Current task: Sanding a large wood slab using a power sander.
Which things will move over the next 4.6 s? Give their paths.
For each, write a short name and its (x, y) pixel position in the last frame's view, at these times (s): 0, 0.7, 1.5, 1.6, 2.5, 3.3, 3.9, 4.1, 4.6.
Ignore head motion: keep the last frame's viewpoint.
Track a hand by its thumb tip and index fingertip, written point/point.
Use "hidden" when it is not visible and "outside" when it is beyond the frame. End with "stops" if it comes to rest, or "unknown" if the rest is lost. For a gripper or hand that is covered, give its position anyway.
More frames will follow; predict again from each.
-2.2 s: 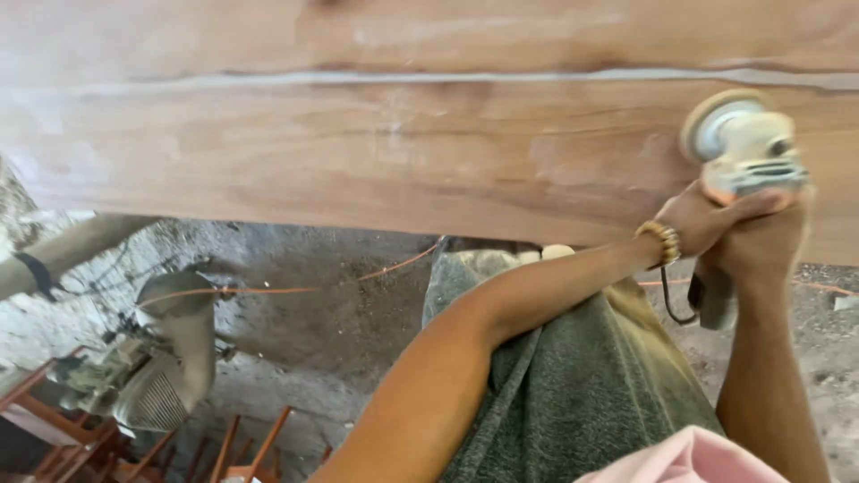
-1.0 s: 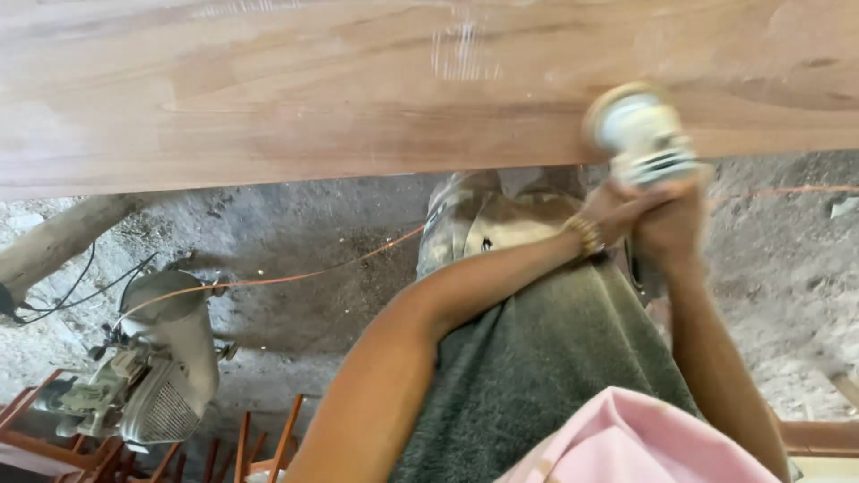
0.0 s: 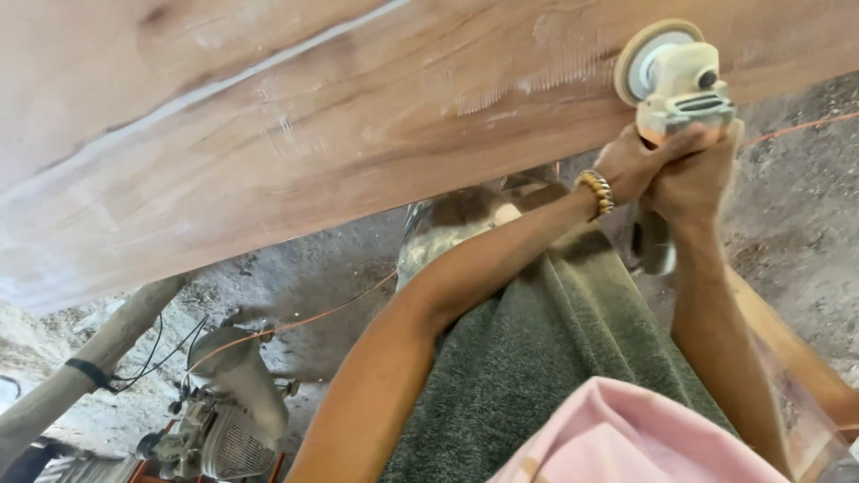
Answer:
angle grinder with sanding disc: (682, 110) (522, 148) (490, 140) (493, 125) (587, 84) (587, 68) (623, 112) (796, 71) outside
left hand: (672, 143)/(660, 145) (529, 175)/(538, 140) (583, 124)/(593, 107) (577, 117)/(588, 93) (574, 120)/(574, 100) (598, 95)/(600, 70) (798, 65)/(784, 76) (839, 86)/(824, 92) outside
right hand: (606, 153)/(644, 140) (525, 172)/(550, 148) (518, 154)/(537, 111) (512, 142)/(536, 120) (571, 108)/(609, 77) (565, 110)/(605, 84) (662, 125)/(691, 89) (789, 100)/(829, 78) outside

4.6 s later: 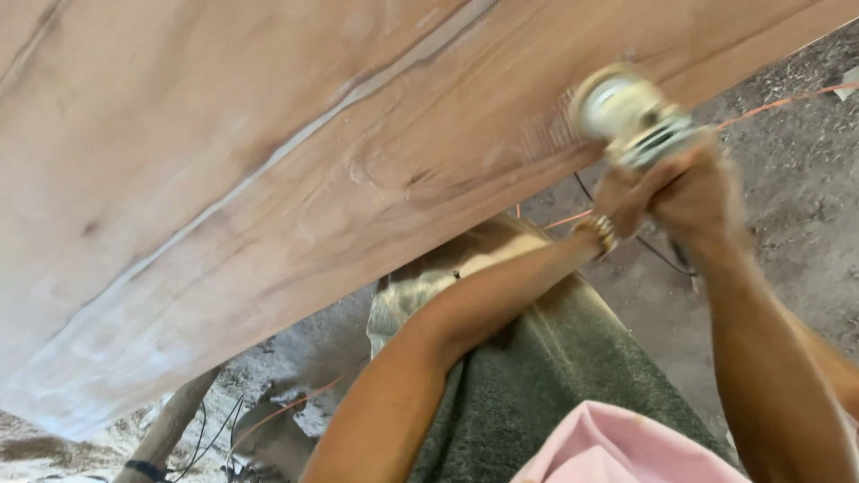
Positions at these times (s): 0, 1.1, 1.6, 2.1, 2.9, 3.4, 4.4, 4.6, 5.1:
angle grinder with sanding disc: (648, 138) (654, 111) (673, 100) (651, 152) (541, 187) (630, 146) (370, 83) outside outside
left hand: (674, 157)/(675, 136) (688, 118)/(690, 106) (686, 135)/(676, 161) (661, 180)/(661, 178) (588, 176)/(600, 160) (648, 166)/(646, 178) (393, 89)/(409, 65) (483, 4)/outside outside
right hand: (644, 160)/(671, 150) (646, 143)/(678, 130) (666, 122)/(713, 113) (632, 191)/(669, 168) (551, 209)/(590, 184) (605, 173)/(636, 163) (358, 102)/(378, 71) (448, 27)/outside outside

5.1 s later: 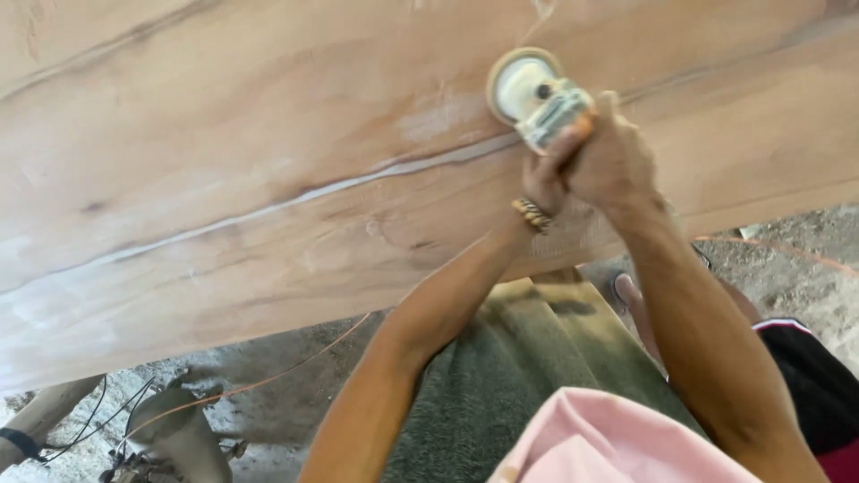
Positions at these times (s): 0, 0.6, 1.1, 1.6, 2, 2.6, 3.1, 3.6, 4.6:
angle grinder with sanding disc: (553, 115) (414, 168) (683, 37) (550, 29) (598, 9) outside outside outside outside
left hand: (566, 130)/(571, 108) (441, 183)/(454, 160) (698, 57)/(694, 57) (600, 31)/(608, 41) (632, 1)/outside outside (451, 4)/outside outside/(622, 3) outside
right hand: (553, 141)/(587, 119) (439, 187)/(457, 162) (646, 64)/(670, 57) (568, 40)/(589, 27) (591, 24)/(615, 19) outside (445, 0)/outside outside outside

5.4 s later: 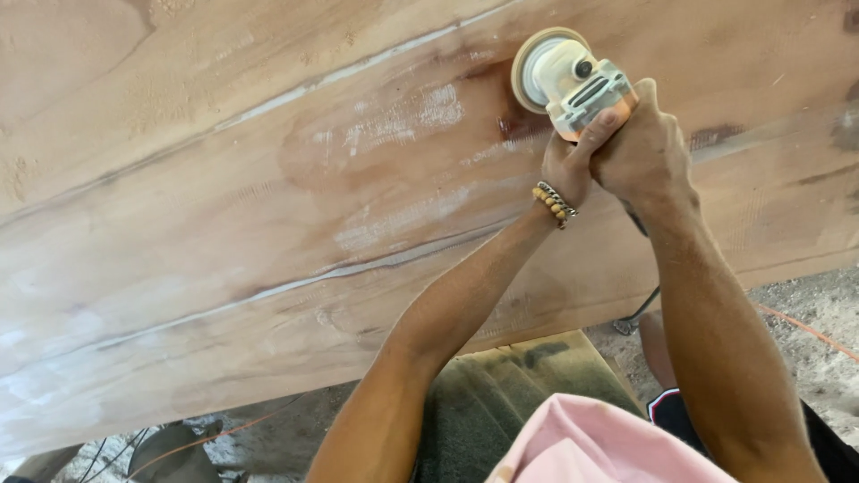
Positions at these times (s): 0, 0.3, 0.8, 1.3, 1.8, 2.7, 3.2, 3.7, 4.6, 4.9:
angle grinder with sanding disc: (591, 101) (595, 109) (609, 129) (460, 119) (638, 84) (575, 90) (651, 79) (531, 167) (517, 193) (683, 145)
left hand: (602, 117)/(609, 110) (611, 126)/(610, 113) (632, 143)/(632, 126) (471, 144)/(500, 128) (649, 99)/(655, 94) (587, 108)/(590, 122) (657, 87)/(668, 89) (539, 191)/(550, 171) (534, 214)/(542, 191) (703, 165)/(700, 162)
right hand: (580, 142)/(623, 112) (581, 146)/(629, 117) (605, 160)/(645, 136) (541, 115)/(556, 114) (603, 115)/(634, 103) (535, 132)/(562, 117) (618, 108)/(662, 98) (527, 202)/(559, 175) (525, 220)/(555, 193) (666, 163)/(710, 157)

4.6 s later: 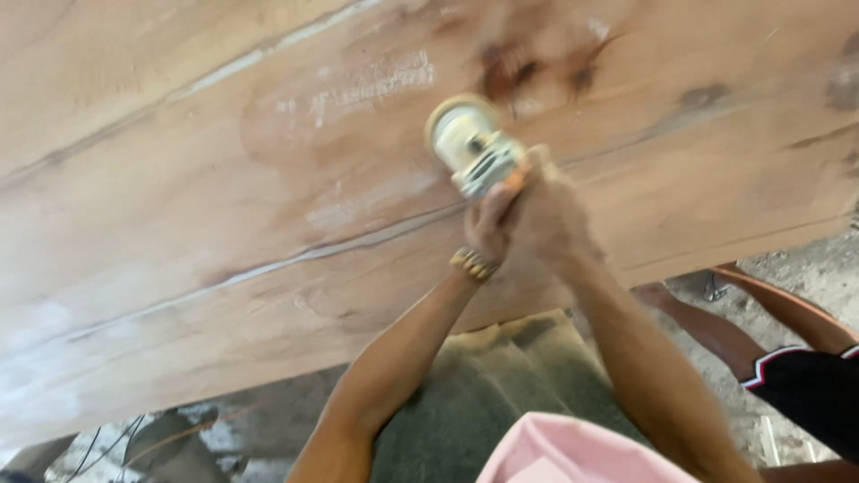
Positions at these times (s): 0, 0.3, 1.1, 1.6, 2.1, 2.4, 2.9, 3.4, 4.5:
angle grinder with sanding disc: (489, 165) (660, 110) (570, 107) (585, 64) (587, 102) (384, 206) (539, 201) (414, 273) (486, 263)
left hand: (505, 186)/(515, 164) (681, 130)/(679, 129) (573, 136)/(586, 121) (585, 110)/(598, 89) (570, 153)/(541, 166) (398, 229)/(426, 205) (548, 222)/(563, 198) (420, 296)/(437, 261) (493, 279)/(504, 270)
right hand: (497, 194)/(527, 164) (642, 129)/(688, 122) (553, 141)/(595, 109) (556, 128)/(579, 112) (535, 152)/(549, 129) (392, 221)/(405, 213) (535, 222)/(573, 203) (402, 290)/(421, 275) (482, 288)/(508, 269)

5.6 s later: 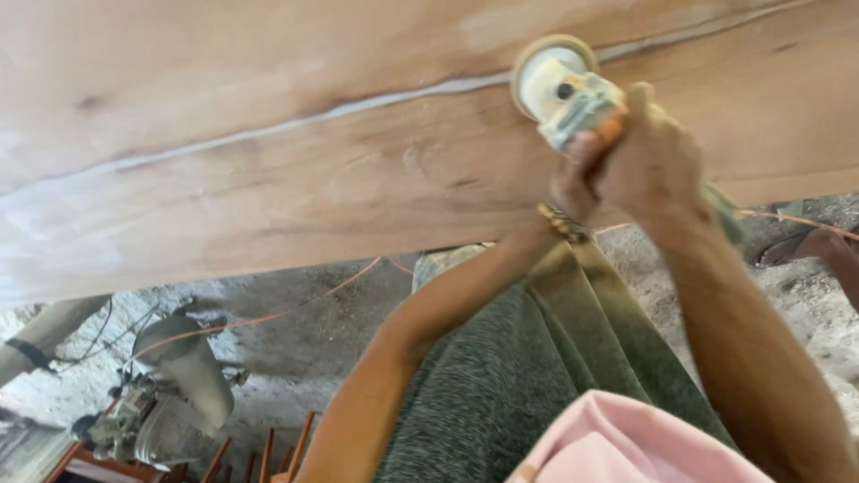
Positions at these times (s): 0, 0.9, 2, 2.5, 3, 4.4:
angle grinder with sanding disc: (581, 114) (455, 136) (700, 89) (629, 109) (469, 138) (679, 95)
left hand: (580, 138)/(605, 120) (471, 149)/(499, 131) (705, 114)/(686, 114) (639, 129)/(649, 105) (491, 153)/(514, 136) (677, 119)/(689, 92)
right hand: (586, 135)/(625, 120) (477, 158)/(495, 136) (662, 121)/(682, 109) (609, 130)/(637, 103) (485, 150)/(510, 137) (675, 120)/(731, 99)

